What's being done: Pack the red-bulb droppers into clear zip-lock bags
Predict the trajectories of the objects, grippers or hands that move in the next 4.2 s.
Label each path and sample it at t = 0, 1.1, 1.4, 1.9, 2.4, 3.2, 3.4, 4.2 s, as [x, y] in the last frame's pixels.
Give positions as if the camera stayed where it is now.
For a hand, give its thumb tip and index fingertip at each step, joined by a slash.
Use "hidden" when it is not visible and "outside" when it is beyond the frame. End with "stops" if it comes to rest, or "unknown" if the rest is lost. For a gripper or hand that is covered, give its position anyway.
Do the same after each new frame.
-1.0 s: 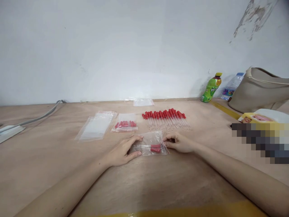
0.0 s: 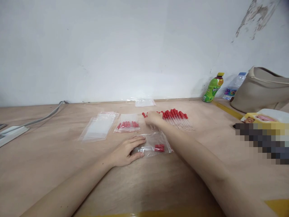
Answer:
red-bulb dropper: [147, 119] [165, 138] [158, 141] [154, 142] stops
red-bulb dropper: hidden hidden hidden hidden [152, 118] [163, 111] [179, 122] [157, 139]
right hand: [146, 119]/[147, 119] [172, 139]/[168, 135] [166, 141]/[164, 140] [165, 138]/[165, 140] [152, 115]/[152, 114] [167, 100]/[167, 103] [186, 112]/[186, 116] [164, 137]/[163, 136]

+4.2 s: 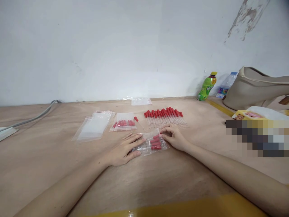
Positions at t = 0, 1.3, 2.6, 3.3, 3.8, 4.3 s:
red-bulb dropper: [138, 122] hidden [172, 125] [162, 131] [160, 134] [152, 136]

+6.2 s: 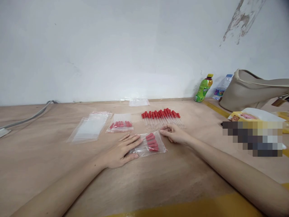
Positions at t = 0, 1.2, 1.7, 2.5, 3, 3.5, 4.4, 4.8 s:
clear zip-lock bag: [147, 144] [128, 123] stops
clear zip-lock bag: hidden hidden [91, 126] [143, 145] [146, 147] stops
red-bulb dropper: hidden hidden [149, 119] [162, 112] [167, 130] [159, 146] [152, 146] [147, 148]

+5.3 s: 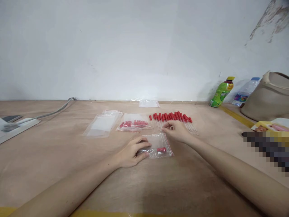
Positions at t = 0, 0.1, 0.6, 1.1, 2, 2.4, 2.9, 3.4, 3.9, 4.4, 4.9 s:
red-bulb dropper: [152, 121] [152, 121] [158, 114] [178, 132] [156, 147] stops
red-bulb dropper: hidden hidden hidden hidden hidden [161, 120] [159, 114] [177, 130] [161, 142] [157, 144] [157, 144]
left hand: [148, 154]/[154, 146] [147, 151]/[154, 147] [145, 155]/[154, 146] [146, 155]/[153, 142] [147, 157]/[152, 140] [147, 157]/[144, 151] [147, 159]/[151, 144] [147, 154]/[153, 142] [148, 154]/[154, 137] [148, 154]/[155, 141] [148, 154]/[155, 141]
right hand: [162, 129]/[163, 131] [157, 124]/[156, 125] [157, 116]/[159, 107] [177, 130]/[181, 128] [167, 144]/[163, 142] [162, 117]/[160, 118] [156, 109]/[157, 111] [182, 124]/[184, 126] [169, 141]/[166, 140] [169, 124]/[168, 125] [160, 113]/[160, 114]

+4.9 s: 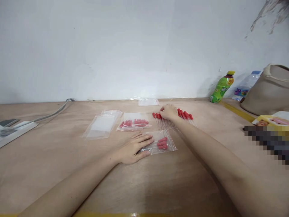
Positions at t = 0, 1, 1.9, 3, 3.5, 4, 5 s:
red-bulb dropper: [162, 115] [165, 137] [157, 141] [156, 141] [156, 141] [156, 141] hidden
red-bulb dropper: hidden hidden hidden [172, 113] [175, 126] [167, 137] [157, 138]
right hand: [160, 111]/[160, 112] [172, 135]/[170, 134] [168, 137]/[166, 136] [173, 104]/[172, 104] [179, 121]/[180, 121] [171, 137]/[169, 135] [165, 134]/[166, 135]

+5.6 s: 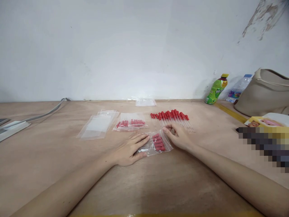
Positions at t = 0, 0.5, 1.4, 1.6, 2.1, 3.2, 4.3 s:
clear zip-lock bag: [154, 143] [158, 133] [126, 121] [123, 121] [120, 121] stops
clear zip-lock bag: hidden hidden hidden hidden [92, 126] [146, 145] [148, 143]
red-bulb dropper: hidden hidden [154, 119] [154, 119] [154, 119] [154, 115] [168, 132]
right hand: [164, 129]/[165, 130] [167, 126]/[167, 130] [142, 126]/[137, 122] [141, 130]/[140, 125] [158, 126]/[159, 125] [154, 114]/[155, 116] [173, 127]/[172, 126]

